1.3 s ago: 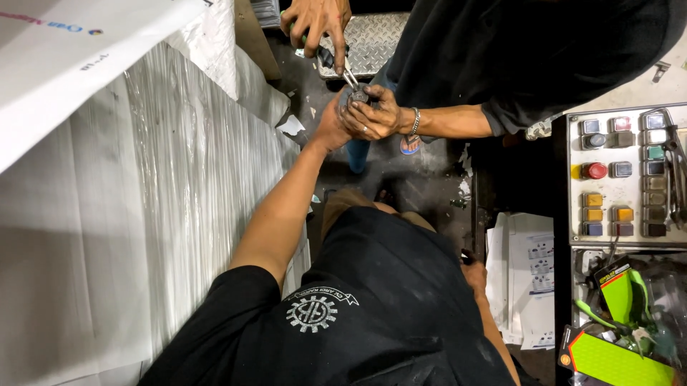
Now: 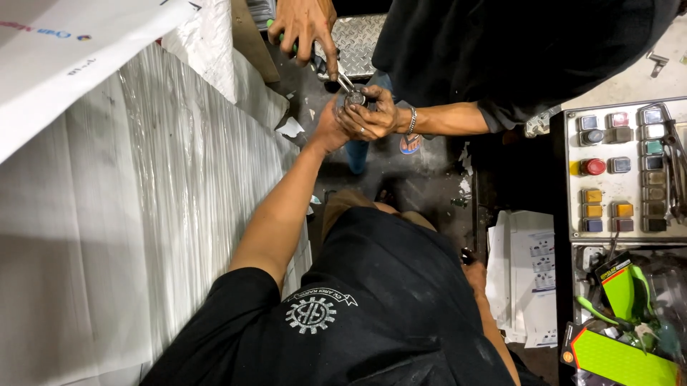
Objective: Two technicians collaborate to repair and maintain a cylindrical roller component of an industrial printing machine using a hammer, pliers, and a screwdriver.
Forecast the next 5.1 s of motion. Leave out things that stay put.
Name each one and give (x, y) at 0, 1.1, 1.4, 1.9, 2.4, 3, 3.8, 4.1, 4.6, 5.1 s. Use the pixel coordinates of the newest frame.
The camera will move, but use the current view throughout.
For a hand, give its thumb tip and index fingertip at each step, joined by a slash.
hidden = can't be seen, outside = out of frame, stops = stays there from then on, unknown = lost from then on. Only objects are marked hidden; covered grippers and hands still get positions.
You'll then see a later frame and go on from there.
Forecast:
blue printing roller with dark metal end: (353, 112) (355, 114) (356, 113) (357, 112) (356, 113) (355, 115) (355, 120) (358, 122) (363, 122) (368, 129)
small black tool: (467, 256) (469, 255) (468, 256) (469, 257) (468, 257) (468, 258) (467, 259) (468, 261) (469, 265) (469, 277)
left hand: (365, 122)/(359, 91) (368, 120)/(367, 99) (368, 124)/(366, 98) (369, 123)/(367, 99) (367, 117)/(368, 103) (366, 121)/(366, 101) (360, 118)/(364, 105) (364, 123)/(368, 103) (361, 115)/(372, 111) (376, 128)/(381, 119)
right hand: (459, 258)/(462, 248) (461, 258)/(465, 247) (460, 258)/(464, 249) (461, 261)/(465, 256) (462, 261)/(464, 249) (461, 261)/(465, 249) (460, 263)/(465, 259) (460, 265)/(464, 253) (462, 269)/(465, 256) (458, 275)/(465, 265)

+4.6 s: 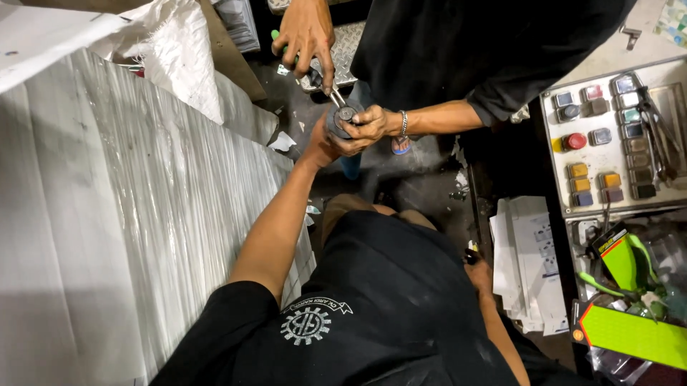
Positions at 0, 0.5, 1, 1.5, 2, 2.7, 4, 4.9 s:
blue printing roller with dark metal end: (345, 125) (349, 131) (358, 127) (357, 122) (349, 124) (350, 127) (349, 134) (356, 138)
left hand: (341, 118)/(352, 114) (356, 129)/(361, 120) (367, 146)/(362, 117) (362, 132)/(362, 111) (358, 128)/(359, 109) (364, 105)/(365, 123) (352, 132)/(354, 116) (357, 139)/(360, 121)
right hand: (464, 260)/(466, 247) (461, 266)/(467, 256) (463, 267)/(471, 262) (468, 269)/(474, 265) (467, 268)/(472, 260) (464, 265)/(469, 257) (472, 250)/(476, 242) (460, 258)/(469, 252)

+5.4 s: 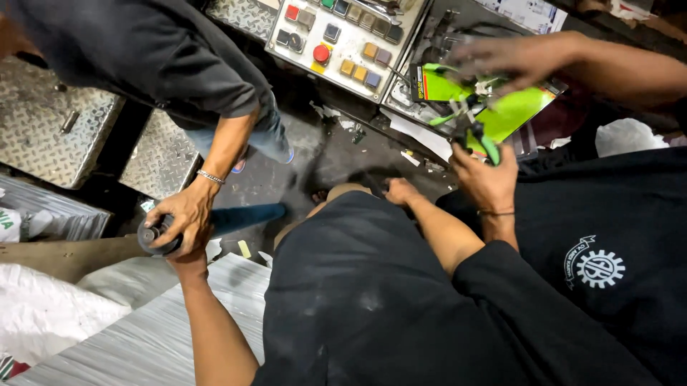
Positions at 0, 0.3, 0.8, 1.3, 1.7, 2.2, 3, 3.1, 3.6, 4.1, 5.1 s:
blue printing roller with dark metal end: (185, 229) (182, 227) (183, 227) (186, 211) (178, 220) (172, 218) (178, 221) stops
left hand: (191, 217)/(178, 202) (174, 232)/(169, 217) (179, 229)/(174, 214) (199, 218)/(180, 209) (190, 217)/(173, 207) (186, 216)/(168, 207) (195, 220)/(171, 212) (199, 221)/(170, 214) (200, 219)/(169, 212) (200, 219)/(166, 212) (181, 222)/(170, 211)
right hand: (382, 192)/(383, 181) (381, 193)/(382, 181) (384, 192)/(386, 179) (387, 190)/(402, 184) (382, 191)/(381, 181) (390, 188)/(399, 183) (382, 194)/(379, 182) (383, 194)/(379, 182) (381, 194)/(379, 181) (385, 192)/(389, 186) (389, 188)/(400, 190)

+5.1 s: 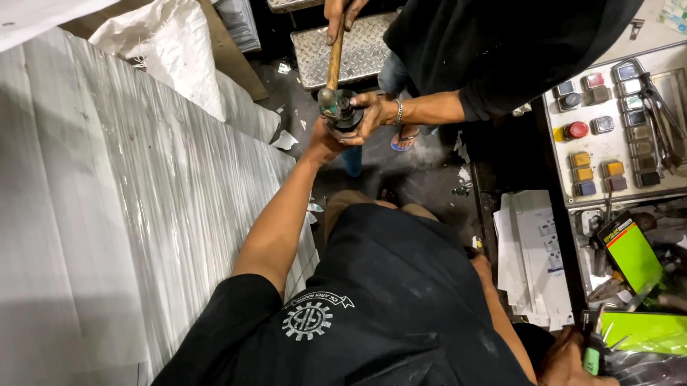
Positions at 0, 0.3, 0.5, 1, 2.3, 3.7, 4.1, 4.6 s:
left hand: (352, 124)/(355, 108) (355, 128)/(357, 115) (347, 114)/(359, 111) (352, 112)/(363, 113) (437, 103)/(441, 90) (342, 122)/(346, 109) (363, 134)/(356, 109) (358, 131)/(354, 112)
right hand: (463, 257)/(468, 267) (460, 256)/(467, 247) (460, 255)/(466, 247) (461, 258)/(472, 268) (464, 255)/(474, 252) (454, 251)/(466, 249) (457, 252)/(465, 241) (454, 252)/(465, 260)

